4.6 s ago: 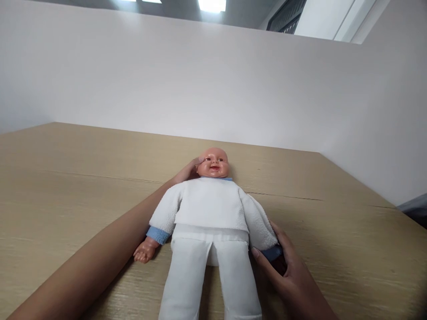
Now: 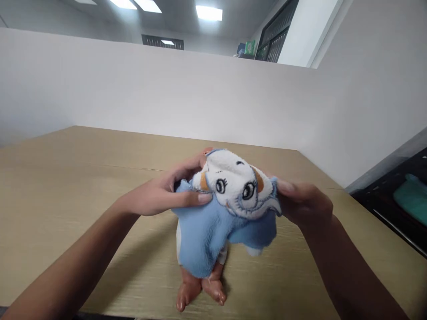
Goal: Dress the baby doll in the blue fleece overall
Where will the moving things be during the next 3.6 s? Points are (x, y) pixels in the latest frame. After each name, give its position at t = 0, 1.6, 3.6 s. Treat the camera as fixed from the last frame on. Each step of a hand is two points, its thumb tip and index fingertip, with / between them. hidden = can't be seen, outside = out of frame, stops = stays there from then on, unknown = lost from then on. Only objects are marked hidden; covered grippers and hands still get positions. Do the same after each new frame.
blue fleece overall: (223, 212) (219, 191) (224, 192)
left hand: (210, 201)/(217, 180) (209, 170)/(217, 164) (203, 185)/(203, 186)
right hand: (269, 182)/(230, 178) (238, 171)/(226, 151) (240, 224)/(219, 204)

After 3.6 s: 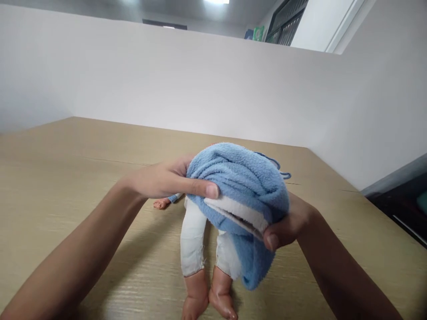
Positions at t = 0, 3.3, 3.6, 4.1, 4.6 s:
blue fleece overall: (240, 203) (203, 268) (203, 245) (209, 249) (217, 246)
left hand: (215, 194)/(213, 192) (181, 263)/(177, 243) (178, 236)/(180, 227) (177, 241)/(181, 206) unknown
right hand: (265, 250)/(232, 215) (209, 269)/(203, 244) (206, 250)/(204, 238) (222, 231)/(212, 214) (234, 217)/(221, 202)

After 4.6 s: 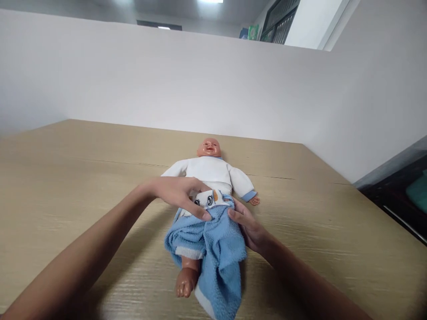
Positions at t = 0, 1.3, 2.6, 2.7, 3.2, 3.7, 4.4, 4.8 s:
blue fleece overall: (211, 238) (217, 235) (218, 224) (216, 223) (220, 241) (226, 259) (223, 250) (220, 232)
right hand: (226, 210)/(215, 197) (244, 249)/(230, 239) (242, 243)/(229, 228) (236, 221)/(230, 210) (229, 245)/(228, 234) (245, 272)/(249, 263) (238, 259)/(244, 239) (240, 239)/(239, 230)

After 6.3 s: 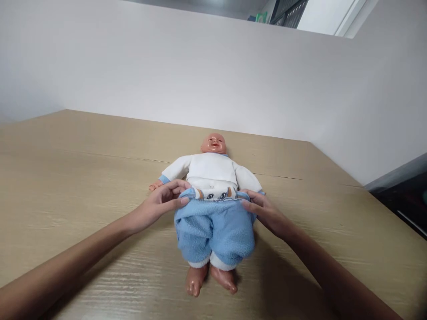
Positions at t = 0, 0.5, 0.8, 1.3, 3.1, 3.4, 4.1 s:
blue fleece overall: (215, 225) (214, 224) (213, 226) (210, 207) (208, 215) (209, 211) (210, 210)
left hand: (190, 198)/(191, 192) (192, 202)/(190, 207) (186, 189)/(189, 196) (194, 167)/(192, 173) (186, 177)/(184, 183) (184, 175)/(188, 169) (187, 174)/(192, 173)
right hand: (239, 201)/(237, 204) (233, 194)/(229, 200) (231, 199)/(226, 203) (230, 171)/(232, 175) (232, 187)/(234, 193) (238, 179)/(228, 178) (239, 181)/(236, 184)

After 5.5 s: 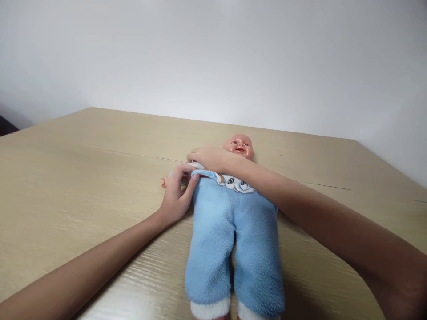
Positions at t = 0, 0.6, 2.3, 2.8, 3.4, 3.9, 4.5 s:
left hand: (197, 174)/(198, 173) (194, 186)/(195, 179) unknown
right hand: (194, 170)/(193, 169) (219, 155)/(206, 148) (219, 164)/(224, 161) (220, 162)/(229, 161) (217, 163)/(228, 161) (222, 163)/(230, 163) (223, 169)/(238, 171)

